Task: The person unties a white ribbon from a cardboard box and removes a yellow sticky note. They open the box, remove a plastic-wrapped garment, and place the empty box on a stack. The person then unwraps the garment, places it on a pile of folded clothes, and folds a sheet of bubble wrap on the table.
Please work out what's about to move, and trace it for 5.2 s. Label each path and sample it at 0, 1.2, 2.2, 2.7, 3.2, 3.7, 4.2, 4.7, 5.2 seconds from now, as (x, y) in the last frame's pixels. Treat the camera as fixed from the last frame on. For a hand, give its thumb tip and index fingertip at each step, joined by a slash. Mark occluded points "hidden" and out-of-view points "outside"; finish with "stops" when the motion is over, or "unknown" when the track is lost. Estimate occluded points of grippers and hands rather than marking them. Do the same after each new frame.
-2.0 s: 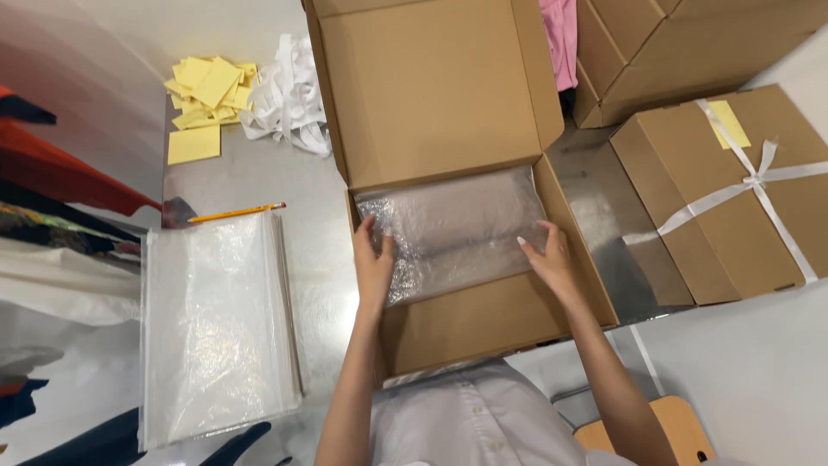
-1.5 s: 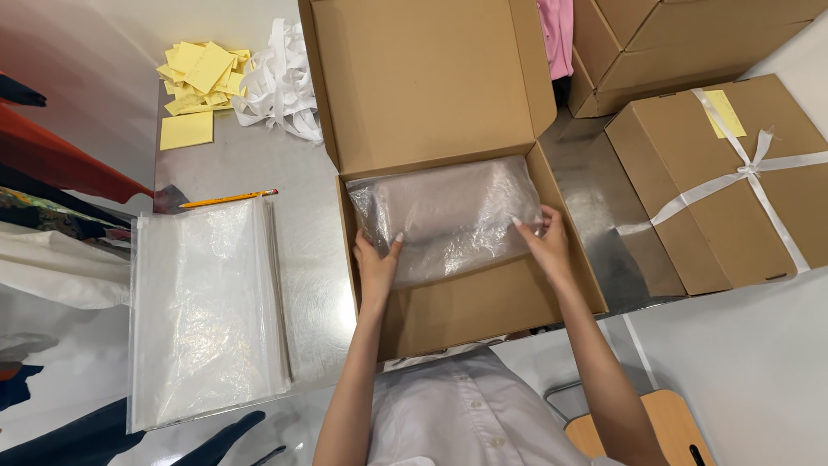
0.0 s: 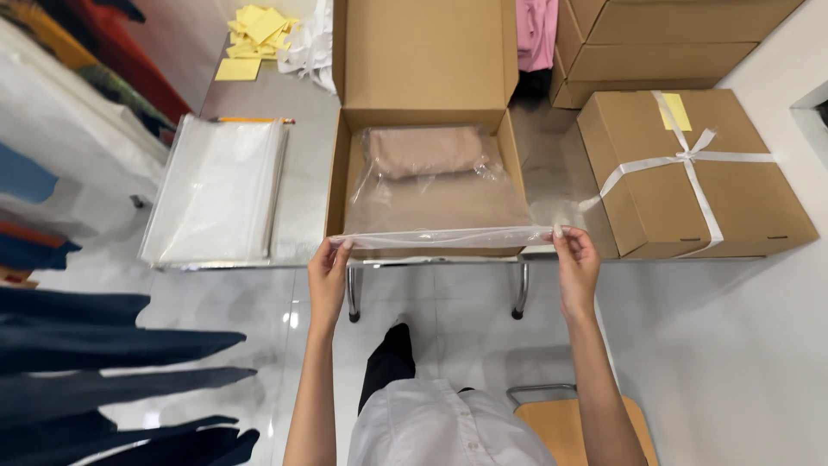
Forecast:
clear plastic zip bag: (437, 192) (434, 206) (434, 197) (452, 195) (453, 204) (545, 160) (608, 192) (681, 193) (637, 192)
folded tan garment: (426, 151) (426, 151) (426, 151) (424, 146) (423, 155) (444, 138) (601, 126) (592, 159) (586, 152)
left hand: (351, 241)/(355, 235) (400, 265)/(395, 261) (354, 175)/(359, 169) (364, 151)/(380, 147) (339, 150)/(347, 147) (398, 94)/(401, 120) (474, 133)/(471, 137) (572, 177)/(570, 195) (558, 151)/(542, 165)
right hand: (557, 231)/(557, 229) (450, 270)/(448, 272) (429, 177)/(431, 144) (407, 168)/(414, 160) (420, 164)/(411, 139) (440, 120)/(462, 105) (613, 105)/(604, 117) (589, 125)/(606, 127) (605, 145)/(621, 141)

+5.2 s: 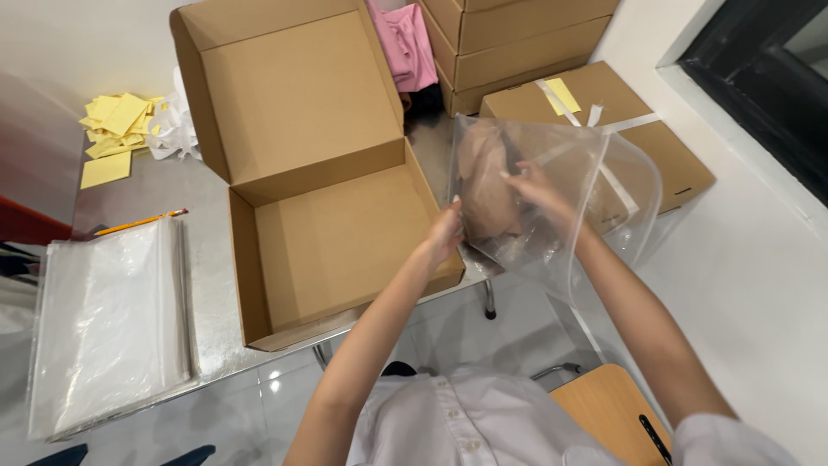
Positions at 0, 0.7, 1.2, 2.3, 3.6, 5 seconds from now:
brown cardboard mailer box: (323, 173) (323, 173) (323, 173) (330, 162) (334, 228) (336, 224)
left hand: (460, 194)/(452, 205) (378, 207)/(391, 205) (242, 195)/(253, 194) (215, 136)/(206, 133) (258, 340)/(253, 306) (308, 316)/(271, 296)
right hand: (502, 176)/(518, 164) (535, 226)/(533, 228) (427, 174)/(440, 154) (367, 88)/(400, 79) (474, 252)/(447, 236) (424, 273)/(416, 231)

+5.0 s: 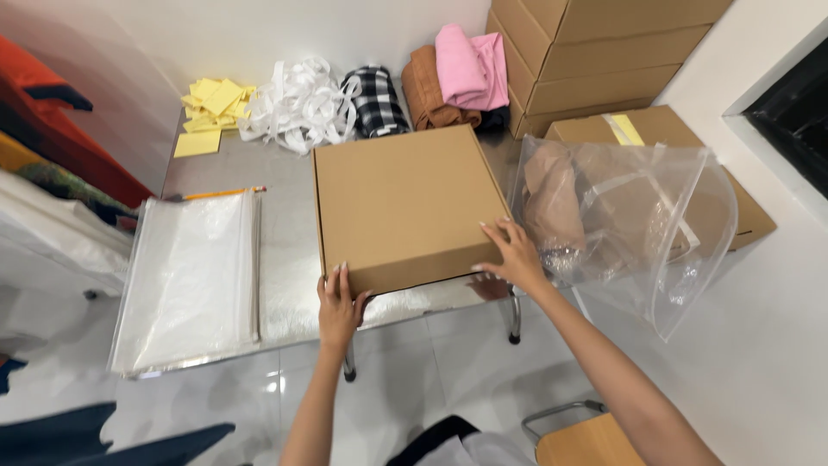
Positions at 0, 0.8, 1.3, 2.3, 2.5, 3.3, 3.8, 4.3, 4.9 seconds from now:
brown cardboard mailer box: (409, 210) (410, 198) (498, 14) outside outside outside outside hidden hidden
clear plastic zip bag: (621, 223) (621, 223) (621, 223) (621, 223) (621, 223) (621, 223) (621, 223) (621, 223) (547, 225)
folded tan garment: (552, 201) (552, 201) (552, 201) (552, 201) (552, 201) (552, 201) (552, 201) (552, 201) (528, 223)
left hand: (372, 289)/(346, 264) (326, 237)/(320, 246) (359, 128)/(370, 128) outside outside outside outside (572, 147)/(568, 141) (425, 274)/(433, 269)
right hand: (482, 267)/(482, 227) (505, 217)/(510, 218) (636, 108)/(663, 48) outside outside outside outside (707, 208)/(716, 160) (542, 211)/(535, 209)

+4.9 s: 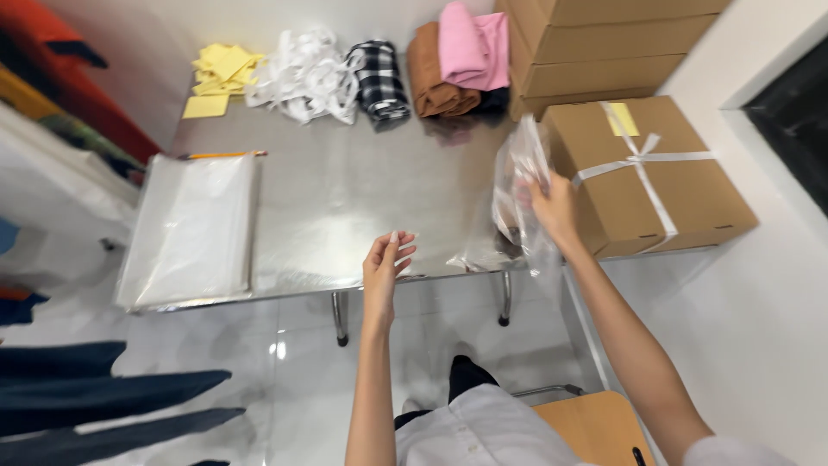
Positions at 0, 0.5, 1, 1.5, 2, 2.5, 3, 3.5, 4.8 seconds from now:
clear plastic zip bag: (528, 201) (364, 170) (456, 192) (461, 195) (426, 211) (417, 208) (419, 216) (421, 212) (426, 214)
folded tan garment: (515, 201) (357, 222) (411, 216) (418, 217) (384, 218) (377, 217) stops
left hand: (395, 235)/(405, 232) (316, 219)/(301, 227) (366, 207)/(369, 216) (384, 195)/(367, 214) (323, 199)/(331, 207) (327, 216)/(334, 235) (325, 218)/(332, 236) (326, 218)/(333, 236) (328, 216)/(335, 231)
right hand: (522, 185)/(516, 183) (365, 110)/(360, 98) (511, 141)/(516, 141) (526, 200)/(545, 194) (516, 176)/(511, 190) (478, 175)/(469, 193) (486, 191)/(497, 179) (491, 202)/(493, 200) (466, 197)/(469, 189)

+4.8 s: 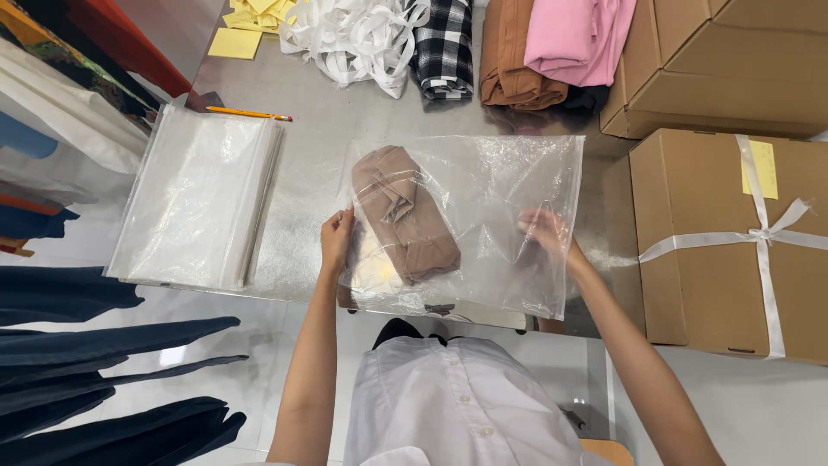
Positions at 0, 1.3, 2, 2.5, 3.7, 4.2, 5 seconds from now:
clear plastic zip bag: (463, 227) (428, 229) (436, 218) stops
folded tan garment: (405, 214) (578, 233) (590, 131) outside (574, 40) stops
left hand: (352, 207)/(357, 223) (324, 192)/(325, 202) (567, 142)/(539, 146) outside (535, 47)/(537, 35) (403, 154)/(402, 137) (315, 236)/(327, 242)
right hand: (516, 220)/(523, 208) (576, 240)/(599, 207) (598, 145)/(633, 116) outside (613, 47)/(613, 29) (664, 170)/(671, 161) (412, 229)/(421, 212)

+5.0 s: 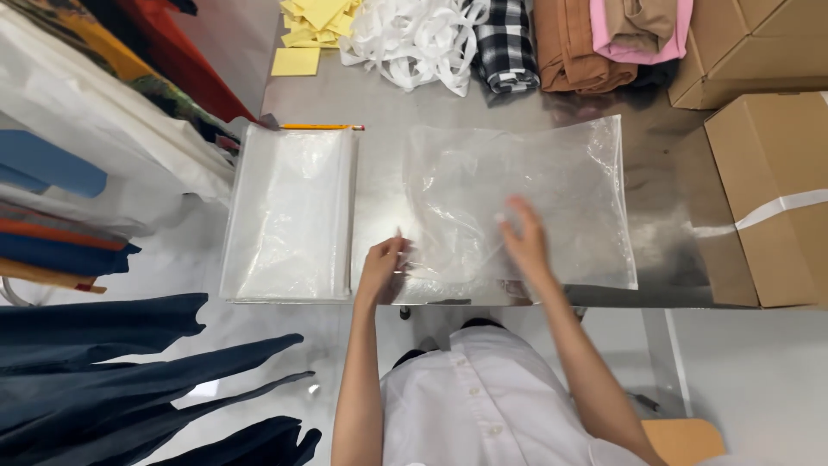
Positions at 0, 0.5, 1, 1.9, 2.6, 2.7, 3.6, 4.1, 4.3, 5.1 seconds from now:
clear plastic zip bag: (517, 207) (509, 209) (507, 211) (510, 214) (506, 209) (507, 209) (504, 222) (513, 221) (510, 220) (506, 213)
left hand: (404, 235)/(412, 241) (390, 260)/(388, 266) (385, 259)/(383, 264) (516, 276)/(517, 249) (423, 222)/(417, 204) (421, 224)/(417, 206) (480, 185)/(478, 177) (429, 167)/(427, 145) (438, 155)/(432, 134) (418, 140)/(410, 126)
right hand: (502, 219)/(508, 201) (455, 237)/(457, 215) (478, 234)/(476, 223) (600, 261)/(606, 236) (426, 247)/(419, 224) (440, 231)/(433, 209) (590, 199)/(602, 177) (478, 179)/(475, 162) (437, 172)/(436, 147) (477, 190)/(471, 169)

